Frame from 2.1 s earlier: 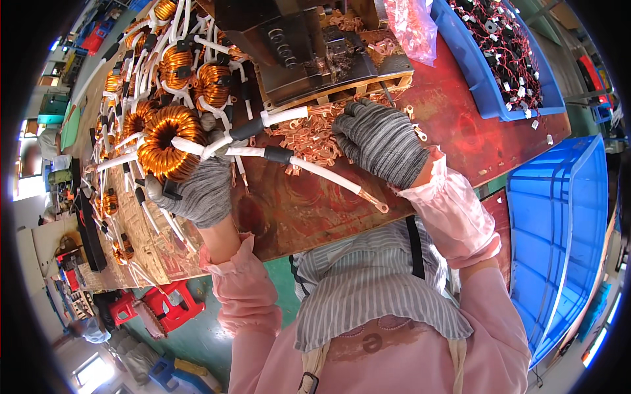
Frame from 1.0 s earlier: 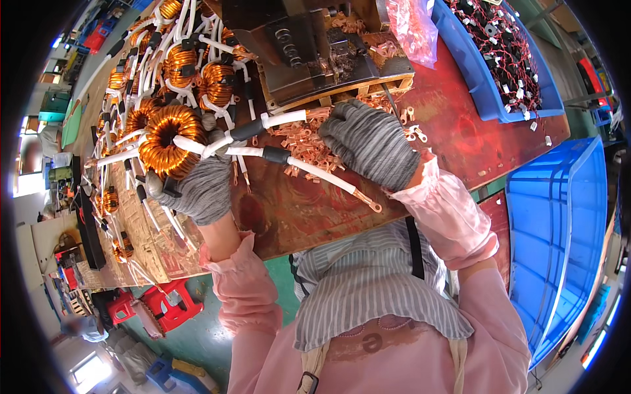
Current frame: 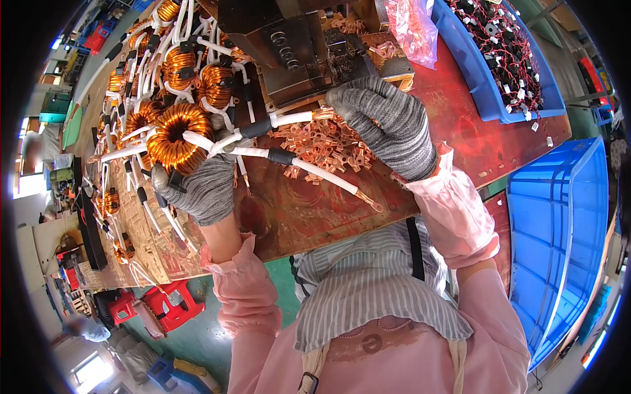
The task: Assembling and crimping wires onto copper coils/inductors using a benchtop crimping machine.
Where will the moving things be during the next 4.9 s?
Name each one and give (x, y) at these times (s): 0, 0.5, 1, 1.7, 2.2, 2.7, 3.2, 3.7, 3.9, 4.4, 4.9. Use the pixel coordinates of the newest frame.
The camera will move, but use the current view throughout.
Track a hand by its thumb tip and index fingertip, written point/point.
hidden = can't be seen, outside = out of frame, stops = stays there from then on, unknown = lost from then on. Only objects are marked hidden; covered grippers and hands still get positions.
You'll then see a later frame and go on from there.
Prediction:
copper toroidal coil with white leads: (179, 138) (179, 137) (181, 135) (182, 147) (182, 136) (181, 131) (181, 131) (182, 131) (182, 130) (164, 171) (138, 250)
copper ring terminal lug: (324, 110) (322, 119) (325, 117) (327, 90) (318, 69) (321, 64) (324, 58) (315, 64) (312, 65) hidden hidden
left hand: (153, 174)/(176, 121) (152, 170)/(171, 121) (152, 171)/(174, 122) (157, 188)/(173, 131) (158, 155)/(170, 118) (156, 149)/(172, 116) unknown
right hand: (347, 111)/(334, 96) (343, 123)/(329, 108) (337, 128)/(336, 108) (342, 88)/(333, 81) (341, 66)/(331, 58) (336, 59)/(327, 50) (338, 52)/(331, 47) (365, 37)/(358, 33) (367, 34)/(360, 30) (330, 140)/(327, 95) (296, 279)/(290, 256)

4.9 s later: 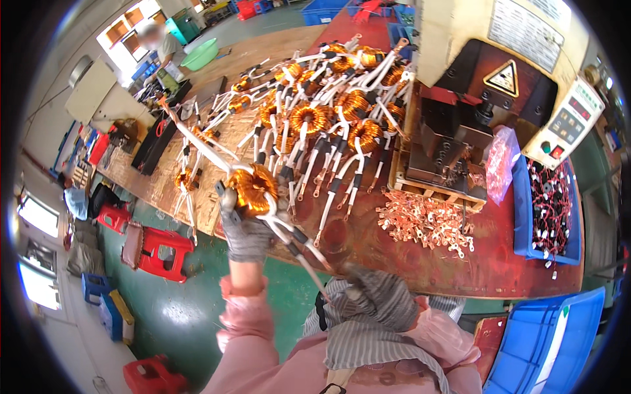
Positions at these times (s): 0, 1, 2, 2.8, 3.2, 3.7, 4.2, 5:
copper toroidal coil with white leads: (251, 188) (311, 78) (323, 77) stops
copper toroidal coil with white leads: (240, 103) (240, 103) (240, 103) (220, 86) (196, 166) (208, 177) stops
copper toroidal coil with white leads: (242, 86) (242, 86) (242, 86) (242, 86) (242, 86) (242, 86) (236, 78) (85, 140)
left hand: (224, 192)/(255, 169) (314, 95)/(288, 71) (189, 177)/(179, 167) (208, 94)/(207, 89) (192, 181)/(184, 182) (215, 117)/(207, 113) (210, 74)/(204, 75) unknown
right hand: (346, 293)/(348, 276) (368, 295)/(367, 284) (382, 281)/(386, 272) (376, 290)/(382, 279) (375, 282)/(377, 277) (371, 278)/(375, 269) (370, 271)/(373, 263) (245, 240)/(225, 192)

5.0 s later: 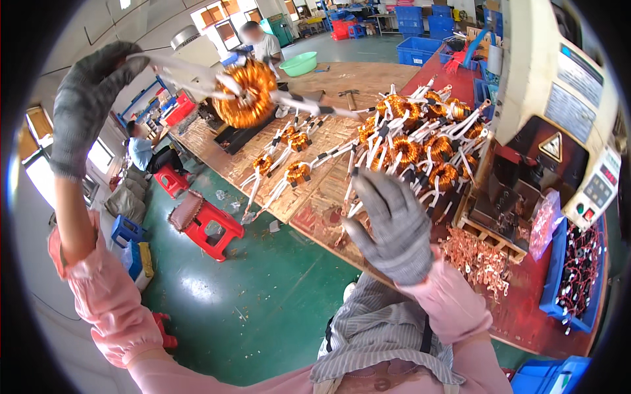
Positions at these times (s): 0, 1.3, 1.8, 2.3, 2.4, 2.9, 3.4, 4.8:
copper toroidal coil with white leads: (245, 94) (401, 211) (411, 233) (401, 240) (400, 240) (396, 224) (429, 213) (427, 174)
left hand: (135, 65)/(130, 53) (374, 240)/(429, 215) (393, 266)/(458, 221) (408, 259)/(443, 244) (404, 264)/(435, 262) (404, 242)/(416, 246) (418, 235)/(467, 216) (423, 177)/(443, 170)
right hand: (354, 222)/(363, 179) (426, 263)/(416, 259) (454, 319)/(448, 307) (437, 338)/(426, 361) (436, 334)/(422, 355) (435, 338)/(450, 325) (472, 330)/(452, 341) (502, 252)/(505, 245)

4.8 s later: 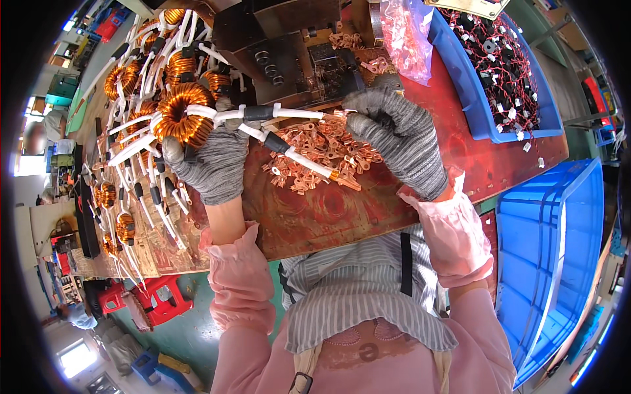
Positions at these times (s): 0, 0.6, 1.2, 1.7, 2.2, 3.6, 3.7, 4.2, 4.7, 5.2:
copper toroidal coil with white leads: (185, 114) (189, 113) (189, 112) (191, 110) (190, 111) (191, 112) (191, 113) (190, 114) (185, 118) (171, 133)
left hand: (161, 146)/(189, 97) (164, 140)/(196, 99) (166, 137)/(191, 96) (163, 131)/(198, 95) (161, 133)/(199, 93) (167, 136)/(199, 91) (166, 137)/(203, 91) (158, 151)/(197, 92) (161, 152)/(192, 98) (154, 176)/(202, 83)
right hand: (354, 123)/(352, 109) (358, 122)/(355, 108) (350, 118)/(348, 102) (356, 113)/(356, 100) (359, 111)/(359, 99) (348, 129)/(348, 137) (351, 131)/(346, 142) (352, 136)/(347, 155) (369, 141)/(356, 144) (368, 154)/(350, 156)

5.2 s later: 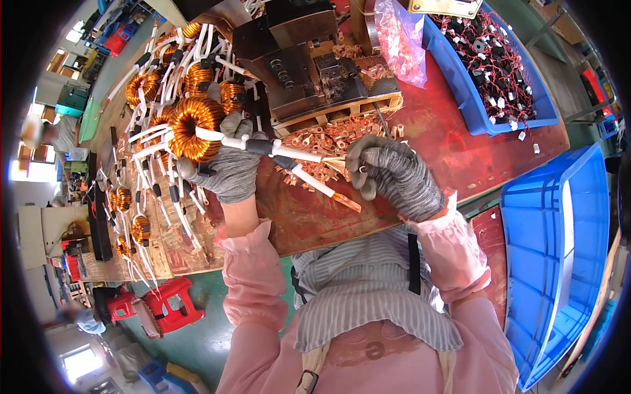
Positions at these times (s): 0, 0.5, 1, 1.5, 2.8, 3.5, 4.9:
copper toroidal coil with white leads: (195, 129) (202, 125) (200, 125) (187, 148) (208, 121) (195, 119) (204, 118)
left hand: (177, 167)/(220, 90) (184, 166)/(217, 98) (176, 166)/(216, 94) (177, 199)/(192, 112) (184, 162)/(212, 98) (167, 146)/(192, 104) (175, 140)/(205, 103)
right hand: (370, 147)/(354, 151) (340, 187)/(327, 167) (336, 186)/(329, 163) (336, 209)/(326, 186) (347, 163)/(354, 149) (378, 162)/(381, 152) (368, 159)/(359, 146)

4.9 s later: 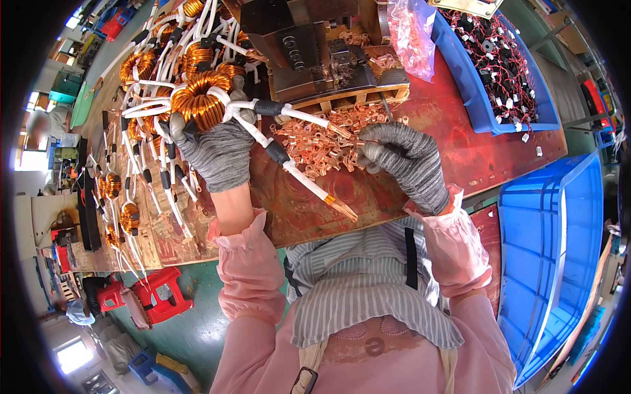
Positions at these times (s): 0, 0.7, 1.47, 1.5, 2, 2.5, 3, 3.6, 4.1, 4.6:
copper ring terminal lug: (359, 142) (347, 136) (328, 121) (327, 121) (315, 112) (310, 115) (310, 118) (311, 115) (311, 116) (307, 128)
left hand: (170, 122)/(204, 84) (167, 128)/(199, 85) (165, 127)/(192, 91) (165, 127)/(191, 92) (164, 128)/(190, 93) (170, 121)/(199, 88) (169, 124)/(199, 86) (171, 125)/(197, 94) (173, 125)/(201, 89) (173, 122)/(201, 85)
right hand: (374, 150)/(365, 136) (366, 106)/(341, 130) (331, 96)/(320, 96) (332, 94)/(321, 93) (327, 119)/(323, 104) (323, 122)/(316, 115) (321, 128)/(313, 115) (326, 119)/(312, 120) (326, 120)/(313, 121) (320, 138)/(311, 128)

